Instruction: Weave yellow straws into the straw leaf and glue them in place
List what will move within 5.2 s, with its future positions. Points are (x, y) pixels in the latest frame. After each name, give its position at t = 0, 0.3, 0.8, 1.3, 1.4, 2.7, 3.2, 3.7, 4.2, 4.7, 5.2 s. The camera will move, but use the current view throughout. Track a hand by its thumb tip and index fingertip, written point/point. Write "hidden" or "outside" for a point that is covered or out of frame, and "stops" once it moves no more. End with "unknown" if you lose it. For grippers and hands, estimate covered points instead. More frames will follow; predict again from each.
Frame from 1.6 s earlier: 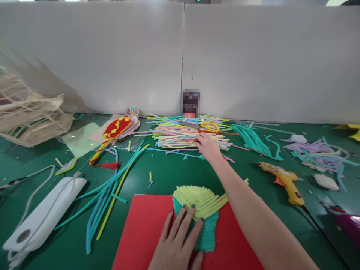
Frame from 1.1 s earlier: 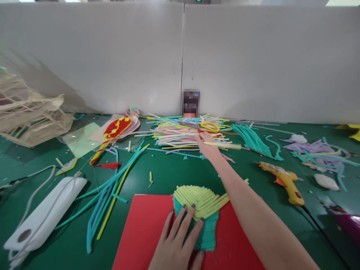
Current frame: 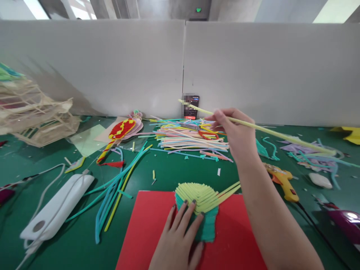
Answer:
long pale yellow straw: (250, 125) (220, 153) (218, 167) (217, 168) (218, 169) (222, 168) (230, 171) (232, 173) (222, 177) (238, 184) (237, 183)
yellow and teal straw leaf: (197, 208) (197, 208) (197, 208) (197, 208) (197, 208) (198, 201) (197, 205) (196, 203) (197, 203) (197, 202) (198, 208)
left hand: (194, 237)/(203, 214) (195, 237)/(204, 214) (198, 238)/(203, 214) (186, 239)/(201, 222) (188, 234)/(200, 217) (199, 195)/(197, 175) (198, 198)/(201, 187) (192, 194)/(196, 191) (180, 182)/(183, 180) (179, 186)/(180, 180) (178, 183)/(178, 178)
right hand: (217, 108)/(212, 115) (206, 135)/(202, 129) (222, 167)/(217, 158) (223, 167)/(217, 158) (225, 167)/(219, 158) (224, 171)/(222, 160) (222, 175)/(223, 170) (224, 173)/(228, 172) (211, 184)/(213, 178) (221, 176)/(220, 177) (222, 176)/(221, 178)

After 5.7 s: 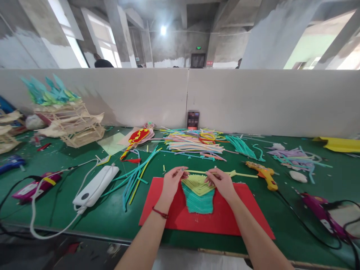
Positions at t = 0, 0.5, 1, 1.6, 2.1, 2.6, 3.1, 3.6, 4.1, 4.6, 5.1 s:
long pale yellow straw: (220, 174) (221, 173) (221, 171) (218, 185) (222, 191) (223, 200) (222, 202) (216, 209) stops
left hand: (185, 167)/(188, 168) (187, 169)/(186, 169) (187, 170)/(185, 173) (180, 169)/(183, 173) (185, 178)/(184, 179) (186, 176)/(185, 176) (179, 173)/(183, 176) (178, 190)/(182, 182) (184, 196)/(184, 184) (187, 199)/(189, 187) (186, 198)/(187, 188)
right hand: (206, 172)/(207, 174) (207, 171)/(206, 172) (209, 170)/(207, 171) (212, 181)/(210, 184) (214, 187)/(211, 187) (214, 188)/(212, 188) (212, 190)/(209, 191) (204, 198)/(201, 200) stops

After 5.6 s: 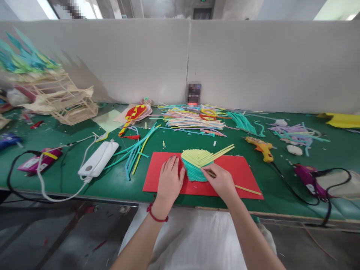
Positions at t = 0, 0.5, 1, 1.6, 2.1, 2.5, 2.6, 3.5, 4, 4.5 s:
long pale yellow straw: (214, 178) (214, 177) (214, 177) (213, 176) (214, 176) (216, 176) (219, 170) (217, 161) (211, 162) (211, 161)
left hand: (182, 168)/(179, 158) (182, 168)/(179, 159) (187, 170)/(185, 158) (193, 177)/(194, 165) (195, 182)/(195, 166) stops
right hand: (203, 169)/(202, 172) (204, 170)/(202, 172) (203, 170)/(201, 173) (203, 169)/(201, 171) (203, 168)/(200, 170) (202, 166)/(200, 170) (201, 166)/(200, 171) (213, 175)/(208, 167) (210, 175)/(208, 164) (209, 175)/(210, 162)

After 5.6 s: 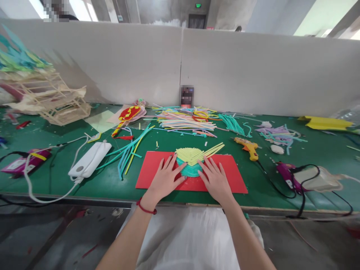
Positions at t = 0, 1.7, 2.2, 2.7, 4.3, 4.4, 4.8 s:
long pale yellow straw: (202, 160) (200, 159) (200, 159) (190, 162) (184, 157) (179, 163) (171, 169)
yellow hot glue gun: (249, 147) (227, 141) (223, 145) (220, 145) (228, 144) (229, 144) (221, 147)
left hand: (185, 177)/(187, 163) (184, 175)/(186, 162) (178, 164)/(175, 154) (169, 148)/(170, 150) (161, 140)/(160, 142) (157, 140)/(158, 141) (155, 139)/(155, 142)
right hand: (200, 172)/(197, 161) (227, 152)/(230, 148) (222, 153)/(223, 151) (221, 154)/(221, 151) (223, 152)/(227, 150) (224, 151)/(227, 150) (217, 157)/(224, 149)

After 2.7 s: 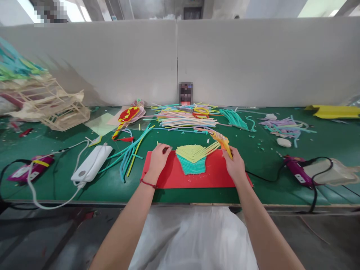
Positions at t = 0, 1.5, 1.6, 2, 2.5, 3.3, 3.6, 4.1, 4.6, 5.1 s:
long pale yellow straw: (192, 161) (186, 156) (181, 162) (174, 169) (175, 169) (180, 170) stops
yellow hot glue gun: (223, 142) (231, 140) (232, 140) (224, 143) (220, 149) (217, 151) (218, 151) (219, 150) (223, 151) (227, 151)
left hand: (170, 148)/(172, 150) (161, 140)/(161, 142) (157, 140)/(158, 141) (156, 139)/(155, 142) (150, 139)/(157, 140) (184, 160)/(192, 159) stops
right hand: (224, 151)/(225, 148) (226, 148)/(230, 146) (228, 148)/(231, 146) (220, 154)/(227, 146) (219, 161)/(224, 150) (219, 162)/(222, 152) (221, 162)/(222, 151) (221, 162)/(224, 151) (224, 161)/(226, 152) (227, 161)/(231, 151)

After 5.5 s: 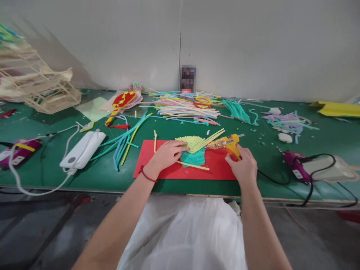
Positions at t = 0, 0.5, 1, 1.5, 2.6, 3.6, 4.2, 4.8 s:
yellow hot glue gun: (229, 143) (232, 143) (240, 140) (202, 142) (199, 143) (208, 147) (212, 151) (217, 154)
left hand: (180, 150)/(189, 150) (180, 150)/(189, 151) (176, 145)/(184, 141) (165, 144)/(170, 133) (164, 145)/(172, 135) stops
right hand: (228, 154)/(234, 144) (230, 154)/(235, 144) (235, 151)/(245, 142) (203, 151)/(207, 142) (202, 152)/(205, 143) (210, 158)/(212, 148) (214, 162)/(217, 151) (218, 165)/(222, 155)

